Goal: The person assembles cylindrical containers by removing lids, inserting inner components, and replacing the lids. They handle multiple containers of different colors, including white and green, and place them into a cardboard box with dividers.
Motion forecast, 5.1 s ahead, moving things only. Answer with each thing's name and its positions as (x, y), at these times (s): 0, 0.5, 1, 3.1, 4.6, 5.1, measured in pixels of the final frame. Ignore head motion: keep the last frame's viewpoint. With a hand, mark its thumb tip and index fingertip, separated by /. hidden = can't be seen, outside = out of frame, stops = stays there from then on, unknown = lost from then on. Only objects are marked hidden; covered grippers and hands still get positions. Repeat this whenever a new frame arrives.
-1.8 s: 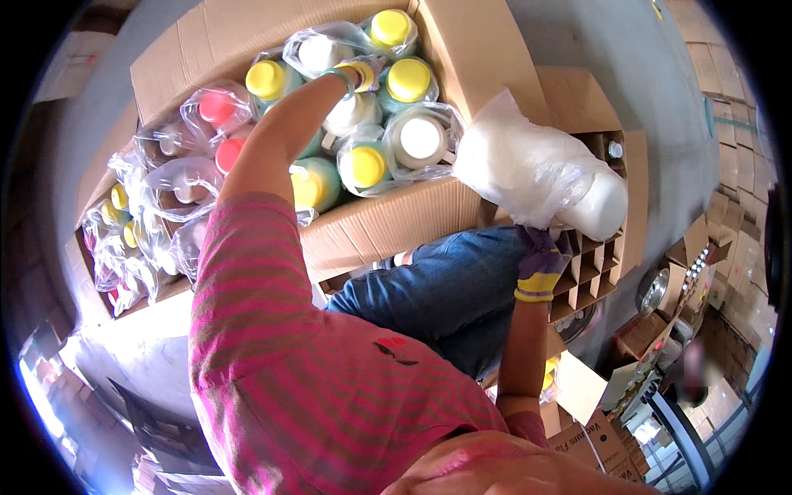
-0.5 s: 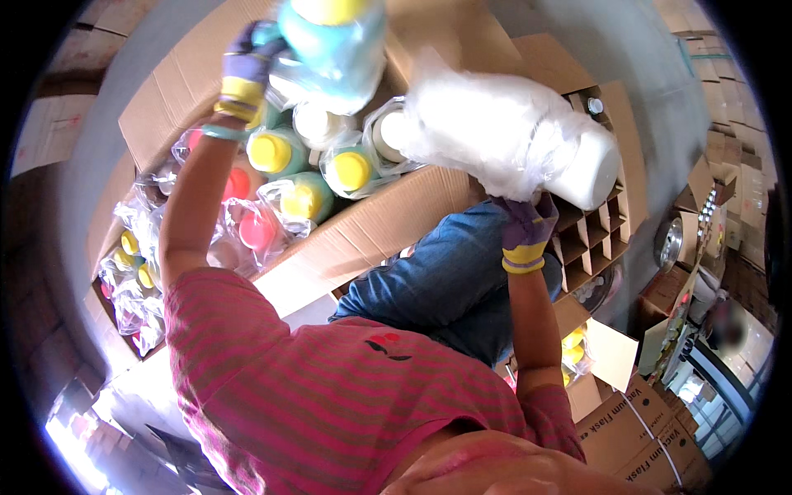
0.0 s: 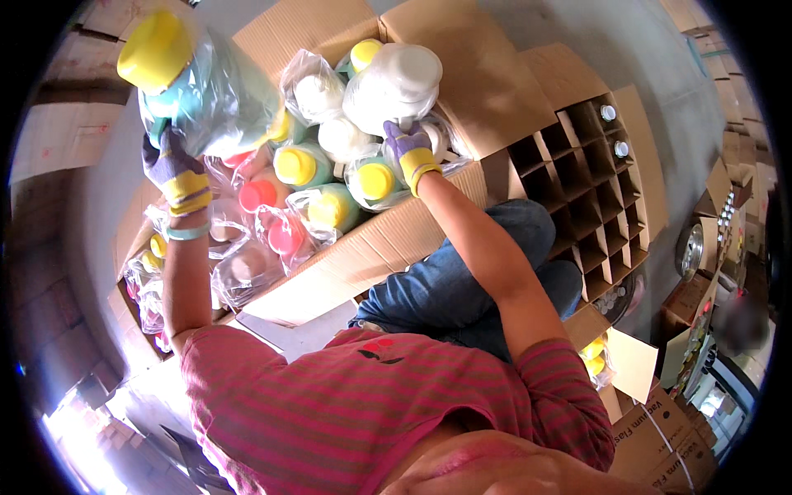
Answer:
white flask in plastic wrap: (394, 89) (373, 95) (357, 87) hidden hidden (423, 156)
green flask shell with yellow cap: (208, 94) (227, 119) (198, 159) (519, 373) (565, 393) (548, 405)
yellow base lid with black center: hidden hidden hidden (567, 360) (598, 384) (594, 396)
left hand: (166, 127)/(160, 115) (188, 166)/(181, 154) (168, 207)/(162, 192) (601, 312)/(636, 315) (574, 389)/(604, 362) (573, 400)/(612, 374)
right hand: (383, 121)/(389, 119) (360, 132)/(374, 134) (366, 111)/(379, 109) (603, 355)/(605, 334) (574, 378)/(585, 358) (578, 391)/(585, 362)

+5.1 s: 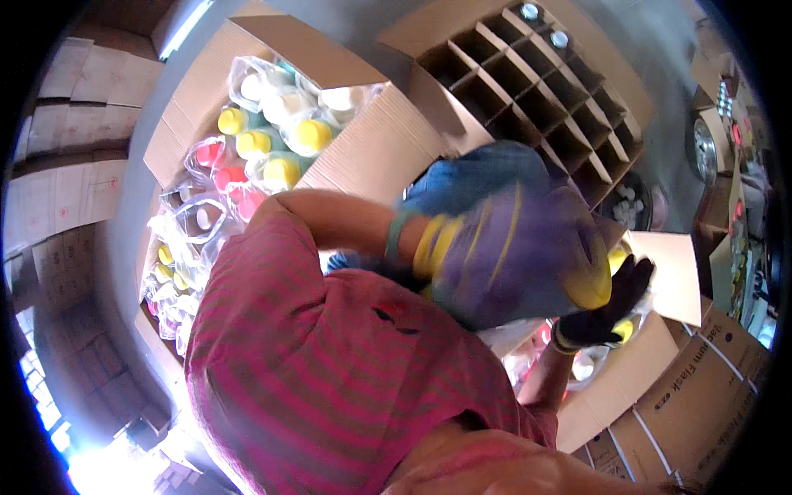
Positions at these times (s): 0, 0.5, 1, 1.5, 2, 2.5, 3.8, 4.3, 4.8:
green flask shell with yellow cap: (507, 282) (511, 257) (507, 275) (499, 265) (484, 264) (464, 288) (506, 259) stops
yellow base lid with black center: (582, 254) (585, 237) (594, 236) (620, 208) (607, 207) (573, 248) (608, 230) (625, 116) (583, 92)
left hand: (549, 269)/(596, 208) (534, 292)/(592, 236) (536, 302)/(606, 262) (577, 178)/(608, 162) (561, 163)/(587, 145) (552, 178)/(556, 143) (578, 126)/(599, 137) (573, 106)/(615, 92) (559, 105)/(560, 67)
right hand: (596, 300)/(595, 261) (605, 296)/(597, 246) (624, 272)/(602, 212) (638, 251)/(625, 187) (627, 257)/(597, 197) (610, 234)/(621, 197) (620, 231)/(611, 190) (622, 159)/(637, 135) (559, 114)/(588, 87)

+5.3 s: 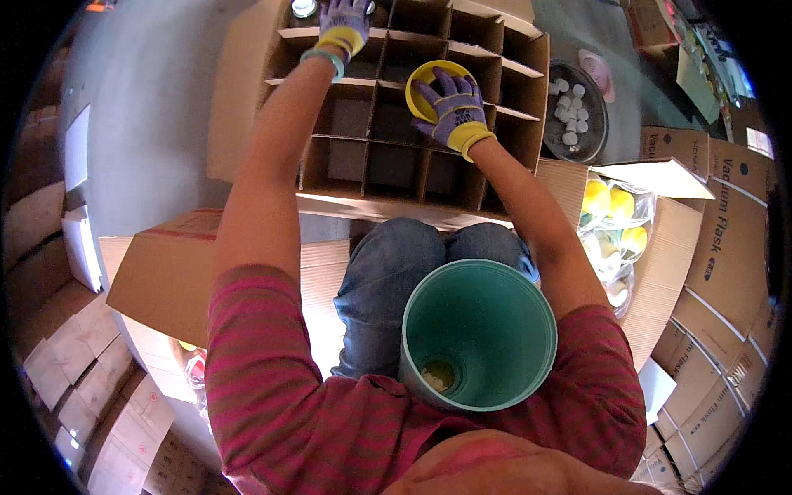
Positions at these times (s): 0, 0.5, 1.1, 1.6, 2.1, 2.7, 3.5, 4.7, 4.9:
green flask shell with yellow cap: (476, 337) (476, 337) (476, 337) (448, 364) (461, 365) (486, 373) (487, 387) (473, 372) (473, 372)
yellow base lid with black center: (439, 93) (437, 93) (478, 176) (543, 427) (543, 427) (543, 427) (543, 427) (464, 97) (509, 182)
silver glass flask liner: (364, 7) (350, 14) (604, 370) (513, 421) (508, 417) (522, 430) (500, 418) (504, 397) (504, 397)
left hand: (365, 17)/outside (361, 18)/(354, 10) (457, 440)/(545, 394) (442, 418)/(451, 363) (473, 427)/(471, 370) (485, 439)/(501, 368) (483, 442)/(502, 372) (441, 99)/(452, 77) (451, 159)/(477, 145)
right hand: (420, 121)/(417, 83) (416, 122)/(413, 85) (664, 219)/(613, 116) (540, 403)/(534, 298) (517, 407)/(516, 352) (527, 415)/(509, 389) (515, 418)/(523, 386) (533, 305)/(541, 254) (610, 247)/(616, 165)

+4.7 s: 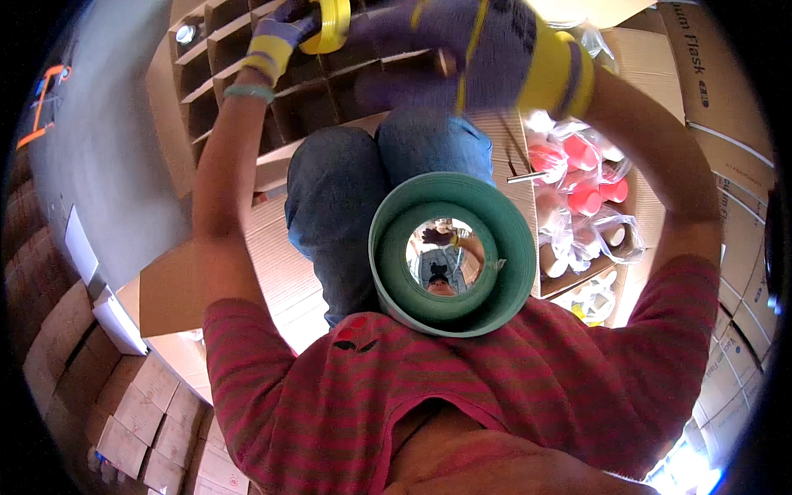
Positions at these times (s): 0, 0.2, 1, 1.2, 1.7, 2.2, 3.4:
green flask shell with yellow cap: (452, 257) (452, 257) (452, 257) (452, 257) (452, 257) (430, 293) (412, 309)
yellow base lid with black center: (325, 21) (310, 45) (248, 121) (354, 140) (406, 340) (412, 333) (394, 254)
left hand: (312, 35)/(312, 13) (293, 66)/(302, 42) (222, 180)/(169, 150) (283, 193)/(213, 164) (276, 230)/(255, 193) (332, 272)/(411, 224) (318, 214)/(350, 143)
right hand: (394, 132)/(371, 78) (353, 5)/outside unknown

